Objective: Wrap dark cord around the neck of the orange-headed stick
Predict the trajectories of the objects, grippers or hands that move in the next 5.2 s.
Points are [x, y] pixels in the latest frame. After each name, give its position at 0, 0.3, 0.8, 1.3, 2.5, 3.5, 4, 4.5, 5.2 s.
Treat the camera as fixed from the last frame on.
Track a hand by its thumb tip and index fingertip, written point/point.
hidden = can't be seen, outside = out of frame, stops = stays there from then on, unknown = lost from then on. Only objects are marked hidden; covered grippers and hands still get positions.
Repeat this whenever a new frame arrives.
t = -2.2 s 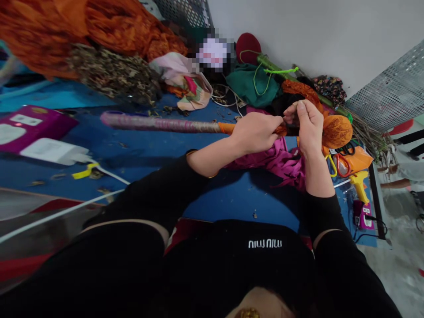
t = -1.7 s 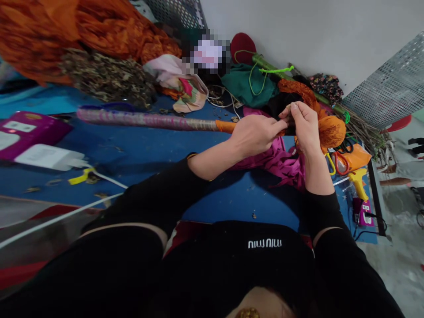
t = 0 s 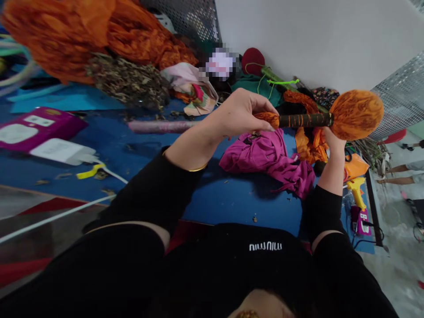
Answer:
wrapped stick with orange cloth head: [265, 121] [264, 114] [266, 115] [268, 122] [262, 136] [242, 132] [246, 126] [268, 117] [269, 116]
thin dark cord: [301, 121] [288, 114] [284, 119] [287, 122] [293, 122] [293, 127] [299, 135] [296, 129] [288, 116]
left hand: [272, 126]/[276, 121] [273, 120]/[275, 113] [271, 121]/[278, 110] [275, 125]/[279, 118] [278, 140]/[279, 136] [273, 139]/[279, 134] [270, 135]/[275, 131] [274, 124]/[274, 116] [276, 124]/[278, 115]
right hand: [315, 122]/[321, 130] [285, 120]/[283, 124] [295, 115]/[282, 126] [289, 121]/[278, 133] [305, 110]/[288, 117] [297, 107]/[293, 124] [351, 112]/[348, 125] unknown

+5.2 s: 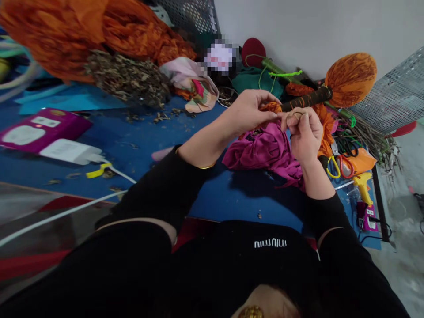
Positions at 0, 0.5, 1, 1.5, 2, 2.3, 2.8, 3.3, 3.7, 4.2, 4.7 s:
wrapped stick with orange cloth head: [272, 110] [273, 116] [270, 122] [269, 129] [270, 132] [260, 136] [256, 138] [249, 135] [241, 119] [259, 106] [265, 113]
thin dark cord: [291, 110] [291, 116] [292, 116] [293, 119] [299, 115] [294, 117] [291, 119] [292, 119] [300, 129] [286, 106] [286, 114]
left hand: [279, 119]/[281, 109] [279, 124]/[283, 116] [279, 127]/[279, 125] [282, 134]/[279, 131] [280, 136]/[282, 132] [279, 138]/[281, 134] [276, 140]/[278, 133] [276, 137]/[281, 134] [265, 131]/[272, 125] [269, 116]/[274, 106] [277, 121]/[283, 109]
right hand: [300, 112]/[280, 117] [294, 114]/[281, 131] [295, 114]/[285, 126] [301, 111]/[286, 122] [310, 101]/[295, 115] [302, 99]/[290, 116] [295, 102]/[284, 112] [292, 101]/[287, 116] [358, 104]/[351, 113] [279, 118]/[279, 117] [299, 117]/[287, 129]

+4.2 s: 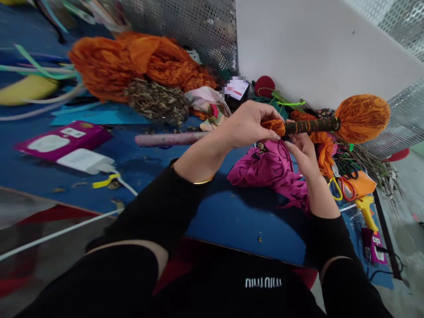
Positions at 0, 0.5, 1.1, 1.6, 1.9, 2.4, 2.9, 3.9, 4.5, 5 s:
wrapped stick with orange cloth head: [268, 130] [272, 136] [281, 133] [282, 143] [282, 141] [282, 141] [281, 140] [280, 141] [274, 142] [269, 139]
thin dark cord: [291, 131] [293, 137] [302, 131] [303, 137] [302, 136] [303, 135] [298, 138] [296, 138] [293, 138] [292, 139]
left hand: [276, 138]/[281, 130] [283, 143]/[289, 132] [287, 141]/[291, 125] [286, 136]/[288, 138] [268, 122]/[280, 112] [300, 145]/[300, 126] [282, 147]/[281, 146] [287, 144]/[277, 149] [272, 145]/[282, 128] [270, 142]/[275, 132]
right hand: [285, 140]/[284, 140] [305, 140]/[293, 151] [318, 126]/[311, 137] [307, 127]/[306, 140] [307, 128]/[307, 141] [306, 131]/[303, 139] [301, 131]/[301, 144] [299, 132]/[299, 141] [296, 133]/[297, 141] [305, 129]/[297, 144]

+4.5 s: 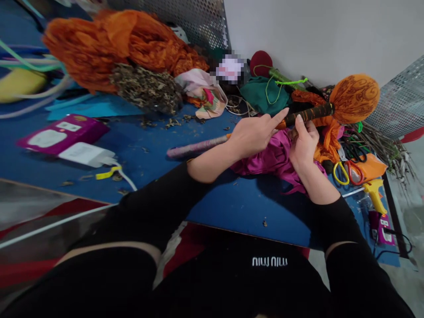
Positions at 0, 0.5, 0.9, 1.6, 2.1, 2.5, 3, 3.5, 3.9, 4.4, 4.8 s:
wrapped stick with orange cloth head: [275, 125] [269, 121] [265, 120] [258, 142] [257, 144] [248, 143] [242, 127] [267, 126] [262, 115] [265, 125] [260, 132]
thin dark cord: [295, 119] [294, 120] [290, 118] [295, 126] [293, 122] [290, 124] [298, 124] [295, 122] [278, 114] [285, 121] [281, 125]
left hand: [273, 129]/[283, 109] [270, 125]/[275, 114] [268, 121]/[273, 111] [274, 142]/[276, 141] [273, 144]/[274, 142] [273, 144]/[280, 136] [265, 130]/[272, 120] [264, 130]/[275, 122] [261, 119]/[270, 113] [270, 127]/[276, 117] [270, 130]/[275, 123]
right hand: [297, 112]/[300, 122] [308, 108]/[299, 126] [299, 114]/[294, 125] [301, 107]/[291, 119] [292, 107]/[293, 113] [292, 114]/[297, 116] [332, 116]/[332, 130] [330, 117]/[327, 125] [271, 123]/[268, 127] [287, 119]/[279, 132] [285, 123]/[276, 136]

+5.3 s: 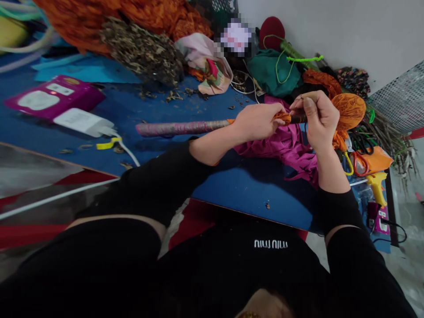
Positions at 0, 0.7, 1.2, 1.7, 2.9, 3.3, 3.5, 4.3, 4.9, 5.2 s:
wrapped stick with orange cloth head: [262, 122] [250, 122] [244, 110] [271, 105] [265, 112] [258, 117] [258, 118] [249, 119] [243, 112] [260, 114]
thin dark cord: [296, 108] [297, 108] [313, 110] [303, 104] [294, 108] [297, 106] [300, 107] [297, 106] [308, 110] [301, 120]
left hand: [281, 121]/[281, 119] [280, 127]/[287, 117] [274, 117]/[282, 110] [275, 110]/[280, 105] [278, 113]/[283, 105] [277, 118]/[281, 112] [278, 120]/[281, 115] [278, 128]/[286, 110] [276, 120]/[282, 114] [273, 120]/[280, 118]
right hand: [306, 95]/[291, 107] [297, 92]/[291, 108] [369, 85]/[362, 102] [325, 110]/[318, 119] [296, 106]/[288, 123] [307, 100]/[292, 112] [312, 98]/[294, 109] [296, 91]/[295, 109] [330, 89]/[329, 106] [369, 90]/[361, 108]

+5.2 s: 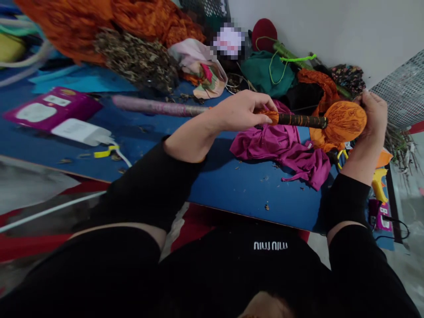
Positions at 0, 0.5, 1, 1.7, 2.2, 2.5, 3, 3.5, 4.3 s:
wrapped stick with orange cloth head: [255, 116] [266, 104] [267, 110] [259, 118] [258, 126] [254, 127] [245, 126] [241, 123] [264, 106]
thin dark cord: [298, 119] [285, 103] [286, 106] [287, 106] [289, 112] [290, 110] [289, 111] [290, 109] [296, 103]
left hand: [269, 121]/[276, 118] [268, 107]/[274, 103] [273, 115]/[276, 111] [274, 117]/[275, 118] [276, 126]/[276, 126] [279, 128]/[277, 128] [275, 131]/[277, 122] [274, 130]/[279, 122] [269, 112]/[275, 105]
right hand: [364, 86]/[358, 105] [271, 112]/[272, 115] [293, 97]/[288, 116] [294, 101]/[285, 115] [294, 102]/[284, 112] [299, 96]/[287, 106] [292, 93]/[287, 109] [289, 92]/[289, 109] [319, 100]/[325, 106]

